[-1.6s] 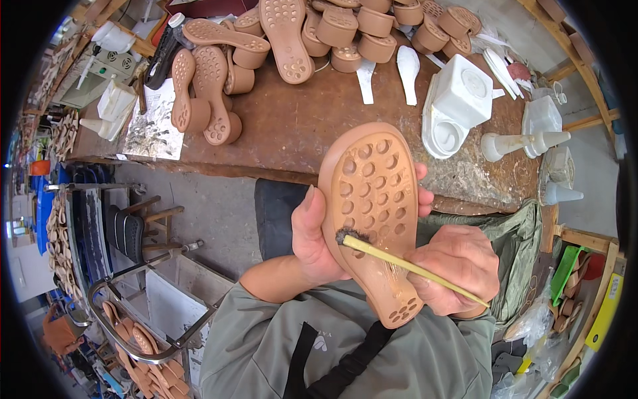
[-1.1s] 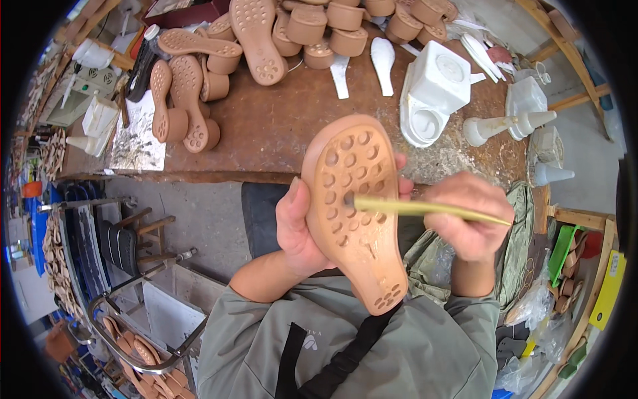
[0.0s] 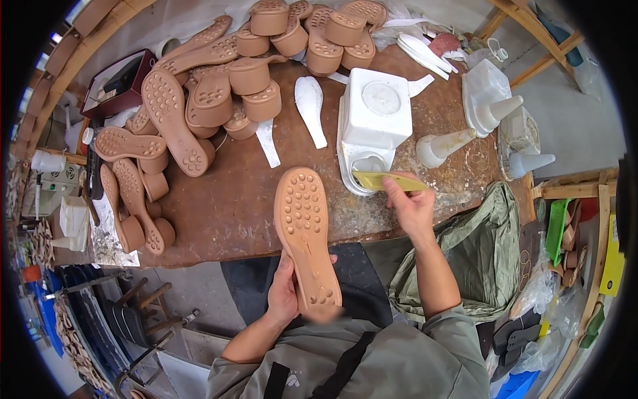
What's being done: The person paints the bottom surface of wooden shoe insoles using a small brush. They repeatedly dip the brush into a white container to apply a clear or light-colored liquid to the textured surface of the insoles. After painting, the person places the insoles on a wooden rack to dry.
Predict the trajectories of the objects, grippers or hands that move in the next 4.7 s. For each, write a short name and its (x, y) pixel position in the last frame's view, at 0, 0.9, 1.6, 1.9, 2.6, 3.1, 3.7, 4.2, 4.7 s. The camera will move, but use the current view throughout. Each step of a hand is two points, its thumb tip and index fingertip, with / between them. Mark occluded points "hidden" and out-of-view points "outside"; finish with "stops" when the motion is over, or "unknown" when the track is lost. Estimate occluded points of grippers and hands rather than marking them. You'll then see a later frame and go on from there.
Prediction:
yellow-handled brush: (391, 182) (371, 247) (351, 352) (343, 376) outside outside outside (353, 391) (358, 342)
tan heeled shoe sole: (306, 242) (319, 273) (292, 298) (279, 307) (286, 321) (321, 321) (335, 333) (326, 343) (312, 300)
left hand: (286, 257)/(310, 237) (286, 314)/(329, 268) (258, 339)/(303, 284) (245, 337)/(286, 285) (248, 326)/(287, 284) (287, 308)/(334, 294) (316, 316)/(353, 303) (316, 325)/(349, 308) (273, 324)/(305, 275)
right hand: (387, 180)/(385, 178) (372, 252)/(372, 238) (350, 355)/(353, 345) (342, 378)/(345, 371) outside/(341, 398) outside outside (360, 389)/(346, 383) (358, 346)/(353, 335)

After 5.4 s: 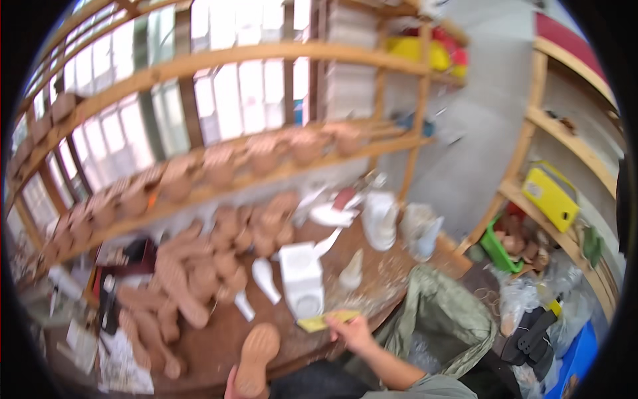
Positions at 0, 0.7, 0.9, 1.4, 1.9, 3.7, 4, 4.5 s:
yellow-handled brush: (328, 321) (297, 280) (263, 253) (276, 224) (273, 257) (337, 305) stops
tan heeled shoe sole: (254, 367) (62, 264) (40, 133) (114, 74) hidden hidden hidden hidden
tan heeled shoe sole: (133, 339) (133, 339) (133, 339) (133, 339) (133, 339) (276, 345) (286, 353) (285, 351)
left hand: (226, 390)/(240, 367) (71, 348)/(58, 296) (29, 188)/(34, 164) (119, 87)/(105, 82) (138, 327)/(135, 336) (302, 377)/(254, 347) (311, 385)/(282, 356) (308, 387)/(277, 356)
right hand: (328, 317)/(326, 320) (295, 274)/(295, 277) (261, 249)/(263, 253) (273, 219)/(276, 224) (271, 248)/(275, 245) (334, 305)/(334, 301) (330, 308)/(330, 305) (336, 303)/(336, 304)

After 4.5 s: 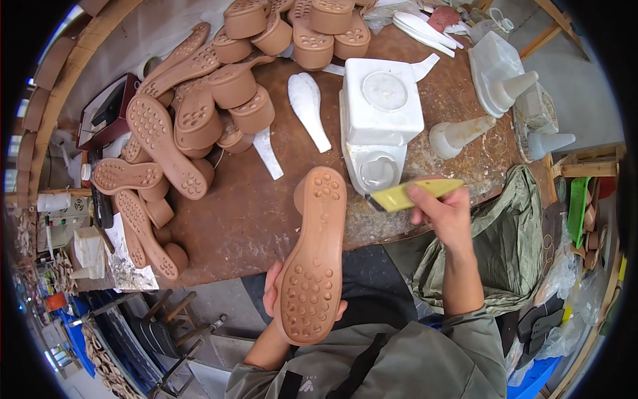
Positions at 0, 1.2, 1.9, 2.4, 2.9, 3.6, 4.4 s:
yellow-handled brush: (414, 194) (435, 303) (391, 347) (371, 377) (376, 326) (402, 186) (362, 314)
tan heeled shoe sole: (315, 255) (345, 319) (332, 338) (325, 341) (328, 293) (304, 220) (326, 260)
left hand: (340, 314)/(302, 264) (280, 353)/(342, 308) (257, 333)/(334, 313) (259, 332)/(342, 299) (271, 295)/(330, 264) (337, 269)/(262, 247) (359, 312)/(305, 287)
right hand: (414, 186)/(410, 185) (425, 302)/(432, 287) (381, 350)/(390, 338) (362, 374)/(371, 371) (377, 329)/(374, 324) (397, 186)/(397, 177) (355, 319)/(357, 302)

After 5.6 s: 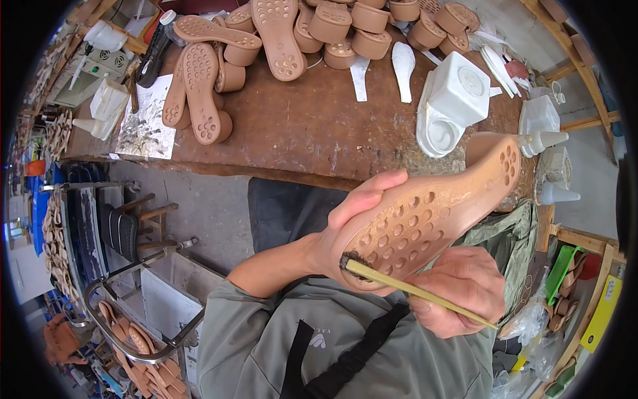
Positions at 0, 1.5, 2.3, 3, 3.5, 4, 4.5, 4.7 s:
yellow-handled brush: (419, 292) (479, 234) (432, 235) (461, 190) (469, 153) (458, 151) (463, 170) (477, 154)
tan heeled shoe sole: (429, 214) (391, 209) (391, 221) (391, 223) (368, 210) (374, 180) (407, 174) (419, 178)
left hand: (397, 287)/(374, 196) (361, 246)/(383, 145) (309, 171)/(409, 145) (332, 171)/(408, 149) (340, 214)/(378, 210) (354, 180)/(372, 171) (383, 177)/(404, 170) (392, 187)/(416, 175)
right hand: (408, 293)/(420, 278) (478, 238)/(482, 224) (421, 238)/(432, 220) (460, 195)/(462, 188) (466, 151)/(464, 148) (456, 147)/(451, 148) (463, 168)/(461, 160) (475, 154)/(473, 145)

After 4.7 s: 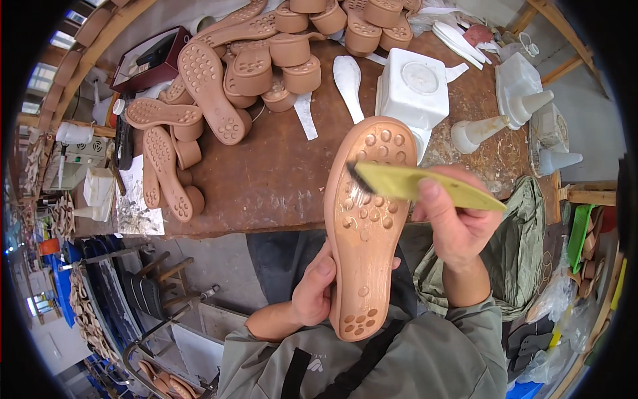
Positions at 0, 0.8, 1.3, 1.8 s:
yellow-handled brush: (426, 187) (406, 310) (388, 354) (382, 370)
tan heeled shoe sole: (365, 228) (352, 251) (335, 264) (345, 260)
left hand: (326, 257)/(369, 219) (310, 292)/(357, 241) (294, 286)/(338, 233) (300, 257)/(349, 225)
right hand: (422, 188)/(420, 176) (399, 312)/(405, 300) (382, 356)/(389, 346) (379, 370)/(381, 363)

